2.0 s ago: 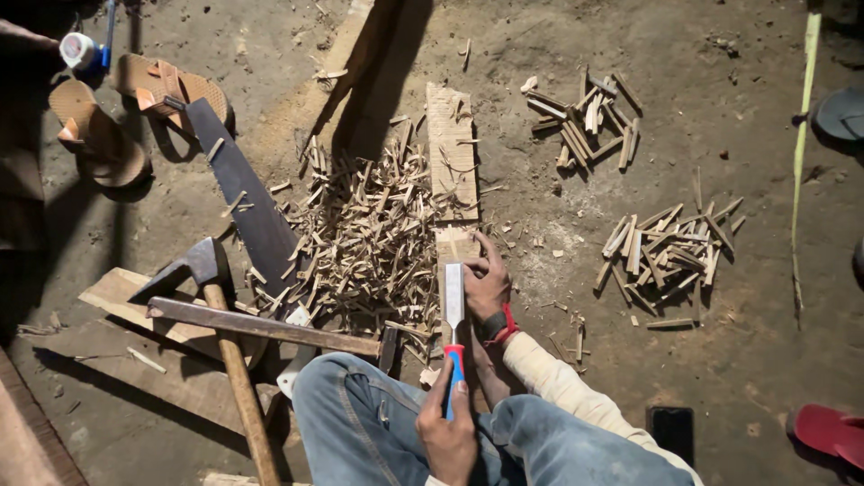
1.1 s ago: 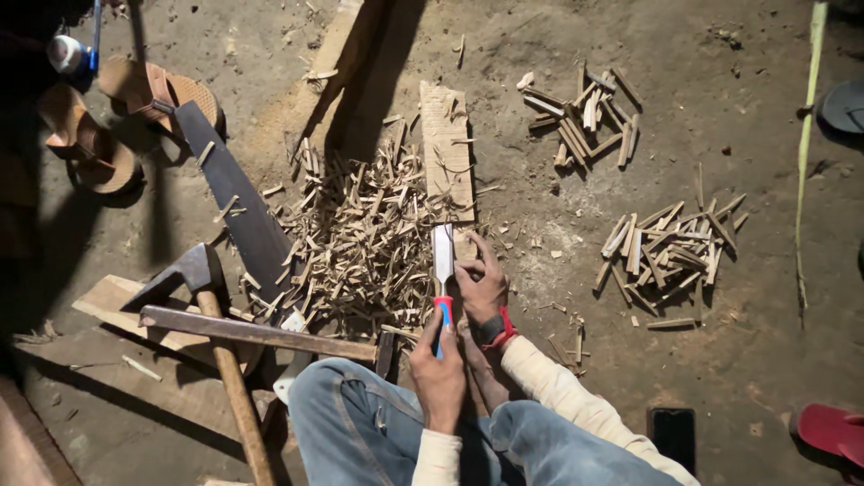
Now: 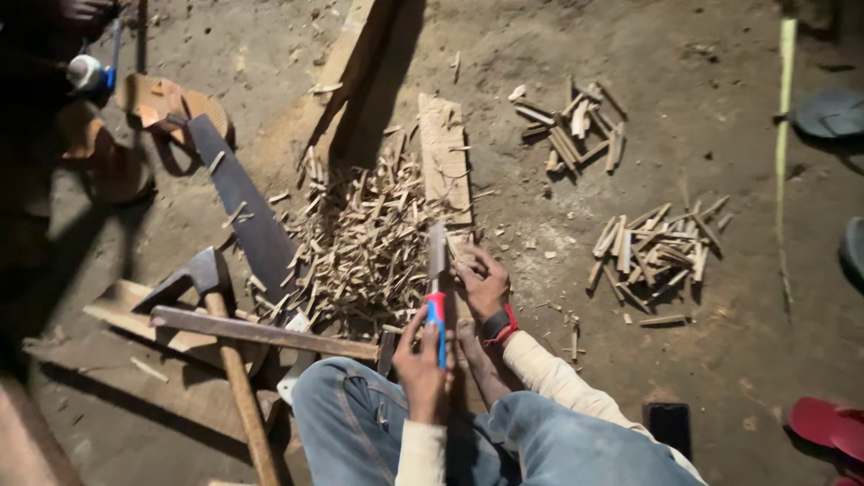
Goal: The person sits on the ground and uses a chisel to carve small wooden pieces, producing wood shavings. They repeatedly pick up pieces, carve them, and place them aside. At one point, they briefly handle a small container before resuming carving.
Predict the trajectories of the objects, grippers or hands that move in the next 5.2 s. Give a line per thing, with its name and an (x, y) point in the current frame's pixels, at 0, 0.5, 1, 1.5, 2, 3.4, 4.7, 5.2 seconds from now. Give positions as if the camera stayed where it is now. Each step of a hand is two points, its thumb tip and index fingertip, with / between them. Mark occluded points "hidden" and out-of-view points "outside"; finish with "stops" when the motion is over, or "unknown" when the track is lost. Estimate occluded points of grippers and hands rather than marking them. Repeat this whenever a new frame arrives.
chisel with blue and red handle: (436, 294) (441, 332) (440, 337) (438, 339) (442, 335) (439, 326) (437, 339) (442, 345)
small wooden peg: (456, 252) (627, 253) hidden hidden hidden hidden hidden hidden
small wooden peg: hidden hidden hidden (622, 142) (608, 171) (468, 255) (448, 246) (448, 248)
left hand: (435, 328)/(431, 311) (448, 368)/(432, 346) (447, 375)/(429, 350) (445, 377)/(428, 355) (449, 372)/(431, 349) (445, 360)/(433, 340) (446, 386)/(428, 355) (447, 390)/(433, 364)
right hand: (459, 259)/(465, 244) (638, 263)/(628, 261) (569, 152)/(578, 134) (604, 163)/(615, 149) (609, 168)/(609, 164) (469, 266)/(469, 241) (451, 266)/(461, 239) (452, 267)/(462, 241)

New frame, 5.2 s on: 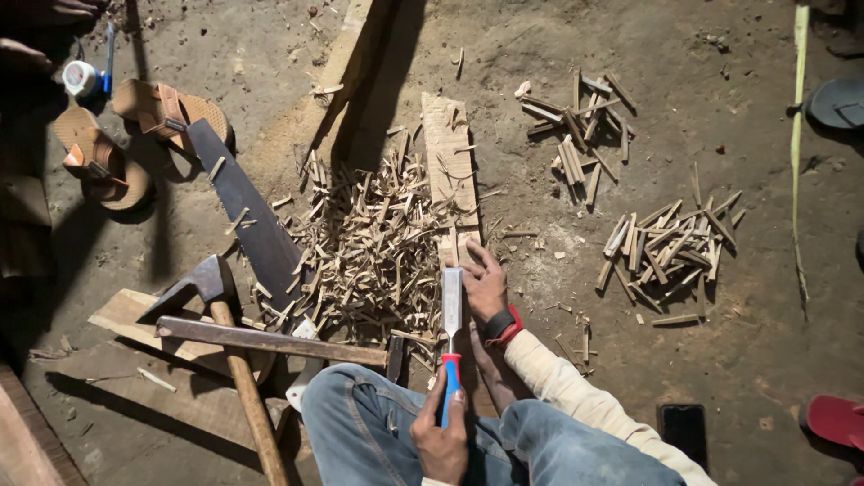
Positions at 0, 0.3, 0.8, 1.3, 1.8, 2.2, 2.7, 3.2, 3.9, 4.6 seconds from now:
chisel with blue and red handle: (451, 348) (452, 349) (455, 352) (455, 352) (453, 347) (439, 309) (452, 346) (453, 327) (452, 303) (437, 341)
left hand: (457, 394)/(442, 368) (458, 393)/(444, 368) (462, 393)/(448, 372) (463, 395)/(449, 374) (460, 380)/(448, 360) (448, 356)/(433, 332) (459, 388)/(447, 366) (458, 360)/(446, 340) (457, 333)/(448, 312) (441, 385)/(431, 358)

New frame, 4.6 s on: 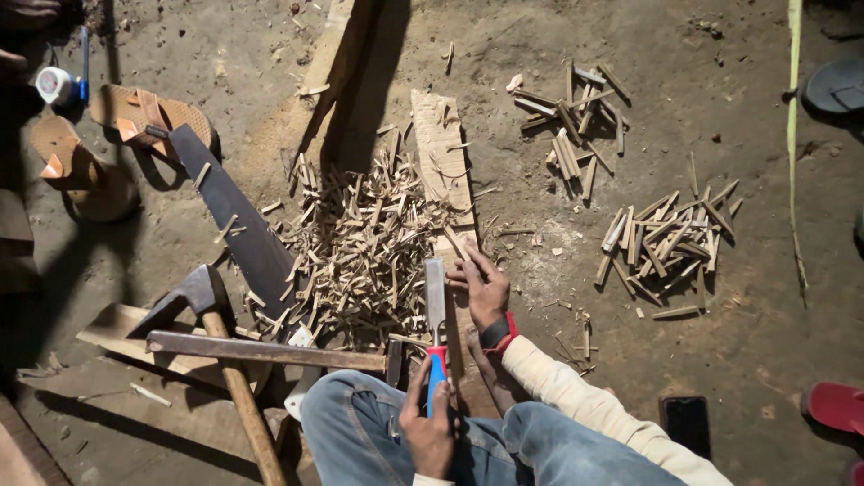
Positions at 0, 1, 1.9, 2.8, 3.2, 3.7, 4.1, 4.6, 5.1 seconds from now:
chisel with blue and red handle: (436, 342) (438, 339) (450, 352) (449, 351) (449, 351) (445, 310) (443, 305) (403, 349) (408, 338)
left hand: (441, 386)/(430, 359) (443, 383)/(432, 358) (458, 399)/(443, 371) (457, 397)/(441, 372) (456, 394)/(441, 370) (450, 348)/(438, 327) (450, 333)/(438, 313) (410, 387)/(398, 366) (416, 373)/(405, 353)
right hand: (468, 261)/(466, 245) (461, 267)/(460, 253) (457, 270)/(457, 259) (455, 270)/(453, 259) (454, 269)/(452, 257) (453, 267)/(463, 254) (452, 269)/(460, 257) (465, 249)/(470, 241) (469, 235)/(464, 227)

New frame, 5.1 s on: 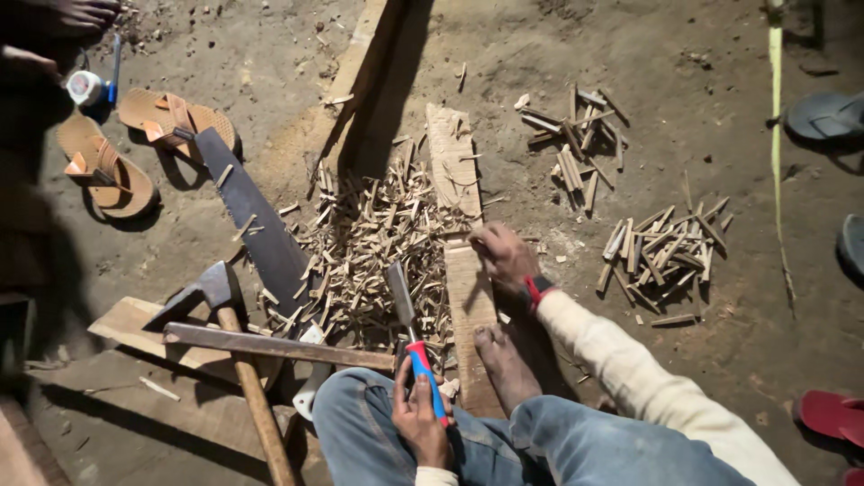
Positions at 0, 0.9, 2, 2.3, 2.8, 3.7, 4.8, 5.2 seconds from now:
chisel with blue and red handle: (414, 342) (445, 342) (454, 336) (454, 318) (457, 330) (443, 340) (447, 304) (452, 322)
left hand: (422, 376)/(410, 357) (458, 393)/(438, 362) (464, 376)/(449, 352) (461, 350)/(448, 332) (465, 352)/(454, 331) (449, 381)/(436, 357) (452, 334)/(442, 317) (457, 356)/(445, 336)
right hand: (475, 245)/(471, 236) (463, 276)/(470, 255) (458, 283)/(475, 260) (458, 274)/(473, 250) (460, 266)/(472, 244) (461, 277)/(462, 262) (459, 277)/(469, 251) (462, 279)/(469, 252)

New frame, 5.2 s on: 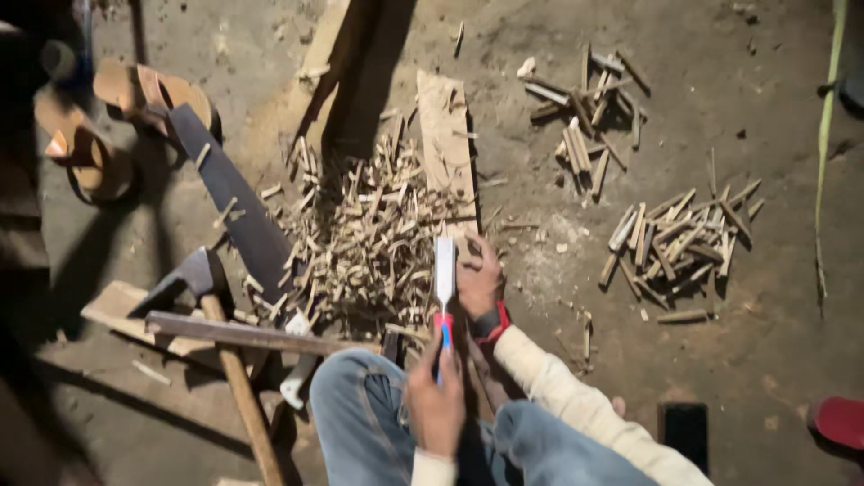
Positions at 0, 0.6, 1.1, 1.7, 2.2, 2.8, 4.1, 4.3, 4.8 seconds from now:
chisel with blue and red handle: (444, 312) (448, 301) (400, 308) (436, 329) (433, 335) (435, 335) (436, 327) stops
small wooden peg: (444, 231) (451, 235) (457, 238) (473, 235) (682, 171) hidden hidden hidden hidden
small wooden peg: hidden hidden hidden hidden hidden (578, 139) (602, 165) (523, 212) (464, 238)
left hand: (447, 348)/(437, 326) (451, 331)/(443, 313) (413, 355)/(396, 327) (438, 370)/(425, 347) (439, 378)/(424, 354) (440, 375)/(424, 351) (444, 367)/(427, 343) stops
right hand: (462, 260)/(470, 232) (452, 263)/(468, 234) (463, 248)/(460, 240) (490, 249)/(482, 250) (682, 208)/(655, 206) (579, 152)/(596, 135) (609, 176)/(612, 159) (533, 235)/(531, 218) (460, 262)/(460, 249)

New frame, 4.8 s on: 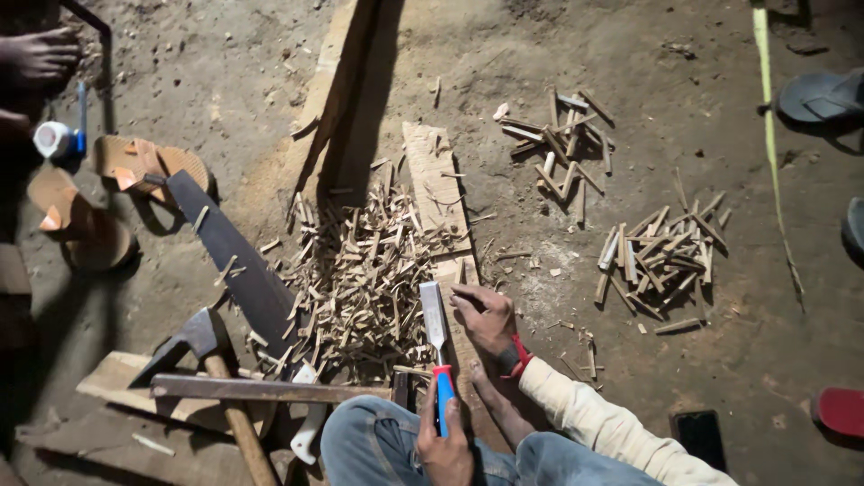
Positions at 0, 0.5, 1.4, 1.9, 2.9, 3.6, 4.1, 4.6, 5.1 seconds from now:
chisel with blue and red handle: (440, 360) (437, 368) (462, 382) (458, 330) (440, 358) (440, 358) (440, 358) (437, 368) (461, 378)
left hand: (450, 401)/(432, 377) (451, 413)/(431, 387) (472, 432)/(454, 405) (464, 367)/(452, 345) (352, 434)/(325, 415) (310, 388)/(305, 361) (456, 411)/(429, 379) (460, 418)/(425, 379) (468, 432)/(452, 404)
right hand: (457, 297)/(456, 285) (460, 296)/(462, 271) (454, 297)/(466, 268) (466, 301)/(479, 259) (455, 293)/(464, 265) stops

